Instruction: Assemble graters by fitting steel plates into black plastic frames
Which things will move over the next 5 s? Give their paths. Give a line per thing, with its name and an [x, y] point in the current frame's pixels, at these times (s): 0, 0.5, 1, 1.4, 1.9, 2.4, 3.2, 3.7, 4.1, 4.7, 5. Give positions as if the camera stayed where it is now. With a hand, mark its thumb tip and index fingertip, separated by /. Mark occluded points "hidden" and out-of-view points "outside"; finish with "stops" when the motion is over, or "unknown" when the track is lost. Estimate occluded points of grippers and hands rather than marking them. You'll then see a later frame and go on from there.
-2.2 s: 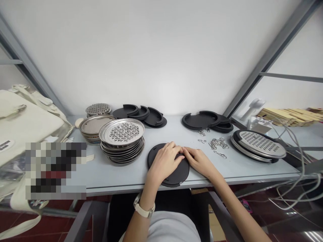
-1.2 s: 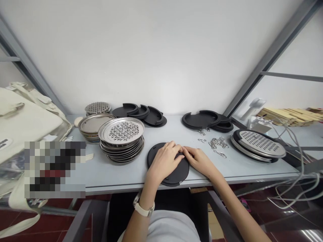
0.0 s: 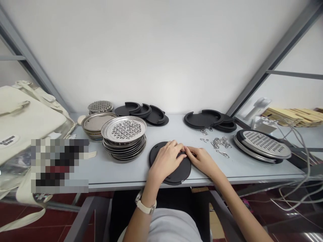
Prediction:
right hand: [185, 149]/[183, 156] [185, 150]/[185, 158] [186, 149]/[186, 157] [186, 152]/[185, 159] [186, 154]/[191, 161] [188, 156]/[193, 163] [187, 155]/[192, 163] stops

